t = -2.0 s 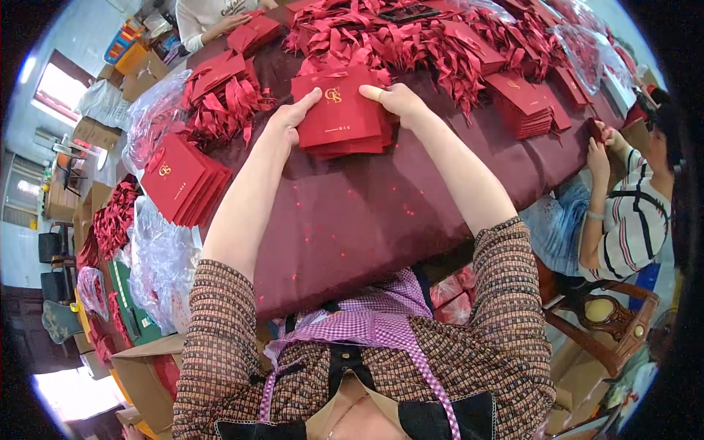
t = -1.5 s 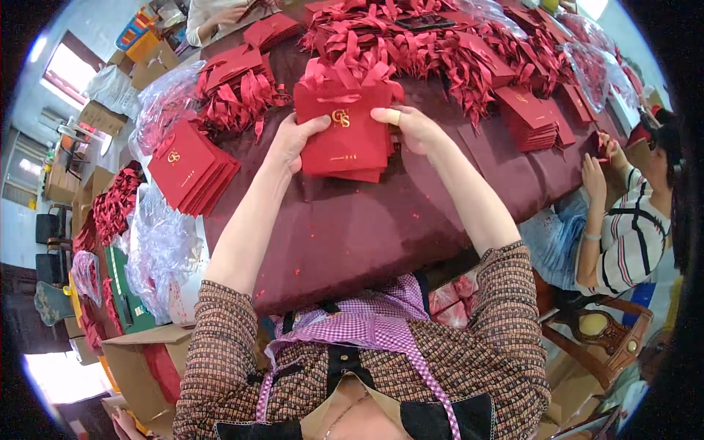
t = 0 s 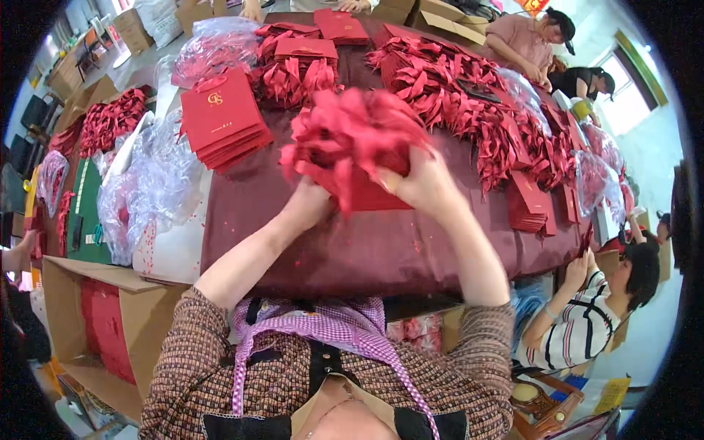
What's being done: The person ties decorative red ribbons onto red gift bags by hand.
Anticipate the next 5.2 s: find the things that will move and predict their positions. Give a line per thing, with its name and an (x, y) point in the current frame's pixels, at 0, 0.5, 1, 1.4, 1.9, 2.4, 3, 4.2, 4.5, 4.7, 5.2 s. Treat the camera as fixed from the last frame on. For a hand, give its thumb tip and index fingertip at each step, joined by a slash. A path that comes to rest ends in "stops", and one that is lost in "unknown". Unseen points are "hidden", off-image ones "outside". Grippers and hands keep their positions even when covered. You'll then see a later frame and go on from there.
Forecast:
stack of red gift bags with ribbons: (357, 159) (346, 158) (344, 169) (352, 171) (360, 182) (369, 190) (377, 183) (368, 179) stops
left hand: (339, 175)/(340, 159) (385, 216)/(384, 195) (305, 136)/(288, 115) (350, 145)/(322, 115) (362, 154)/(331, 120) (349, 139)/(356, 131) (354, 181)/(359, 136) (344, 186)/(361, 125) (348, 188)/(362, 127) (351, 186)/(362, 121) (351, 188)/(357, 120)
right hand: (371, 175)/(380, 147) (365, 166)/(371, 139) (362, 172)/(373, 139) (360, 174)/(372, 137) (369, 174)/(368, 145) (362, 184)/(373, 148) (413, 198)/(431, 129) (390, 168)/(418, 139) (397, 140)/(410, 126) (399, 138)/(403, 126) (402, 135)/(403, 131)

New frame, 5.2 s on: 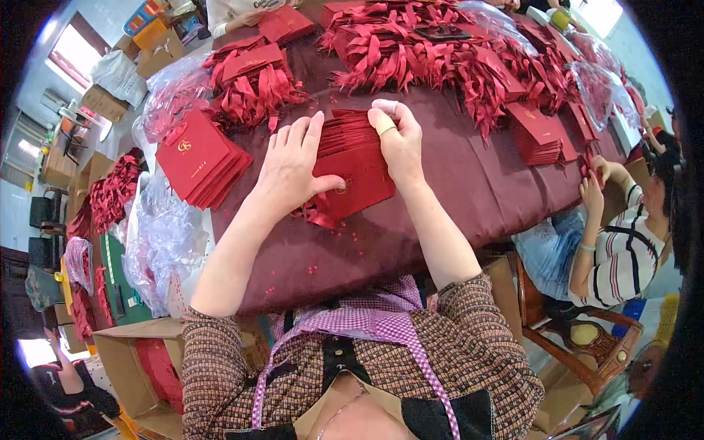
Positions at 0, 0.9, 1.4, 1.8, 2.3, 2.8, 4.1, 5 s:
stack of red gift bags with ribbons: (350, 165) (347, 172) (341, 173) (334, 175) (335, 177) (329, 177) (332, 173) (393, 153)
left hand: (340, 181)/(318, 114) (327, 184)/(310, 138) (326, 191)/(309, 132) (323, 196)/(306, 132) (319, 189)/(303, 138) (321, 182)/(297, 124) (298, 170)/(297, 158) (402, 202)/(347, 139)
right hand: (373, 111)/(375, 106) (370, 164)/(385, 105) (354, 181)/(384, 121) (340, 166)/(369, 121) (345, 180)/(354, 110) (338, 168)/(349, 140) (369, 184)/(368, 167) (401, 185)/(378, 159)

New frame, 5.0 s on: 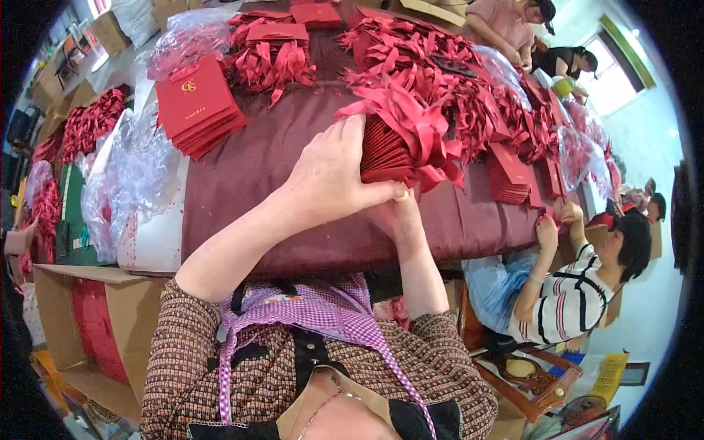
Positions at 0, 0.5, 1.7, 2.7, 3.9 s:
stack of red gift bags with ribbons: (391, 148) (356, 137) (352, 158) (298, 104) (289, 118)
left hand: (393, 190)/(360, 122) (360, 126)/(344, 72) (335, 128)/(339, 131) (307, 102)/(302, 84) (296, 100)/(292, 82)
right hand: (388, 180)/(370, 154) (382, 147)/(377, 120) (373, 150)/(361, 157) (314, 101)/(309, 99) (306, 87)/(308, 72)

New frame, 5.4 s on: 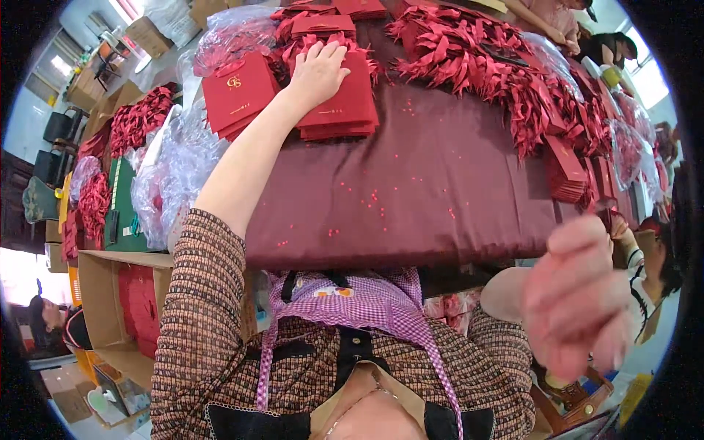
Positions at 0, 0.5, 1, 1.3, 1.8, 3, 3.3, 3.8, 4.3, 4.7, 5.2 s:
dark-framed eyeglasses: hidden hidden (188, 282) (221, 228) (145, 149) (178, 143) (173, 145) (183, 146) stops
left hand: (344, 71)/(343, 47) (261, 114)/(297, 94) (156, 393)/(108, 345) (166, 281)/(163, 257) (142, 160)/(141, 164) (174, 155)/(167, 163) (170, 161)/(163, 167) (170, 180)/(173, 166) (278, 149)/(275, 107) (322, 130)/(334, 69) (320, 133)/(336, 75)
right hand: (545, 385)/(580, 352) (569, 435)/(583, 404) (472, 371)/(451, 341) (292, 188)/(280, 185) (309, 203)/(301, 204) (394, 209)/(386, 205) (391, 208)/(383, 203) (391, 197)/(386, 188) (384, 119)/(384, 107) (385, 94)/(382, 86) (389, 106)/(381, 106)

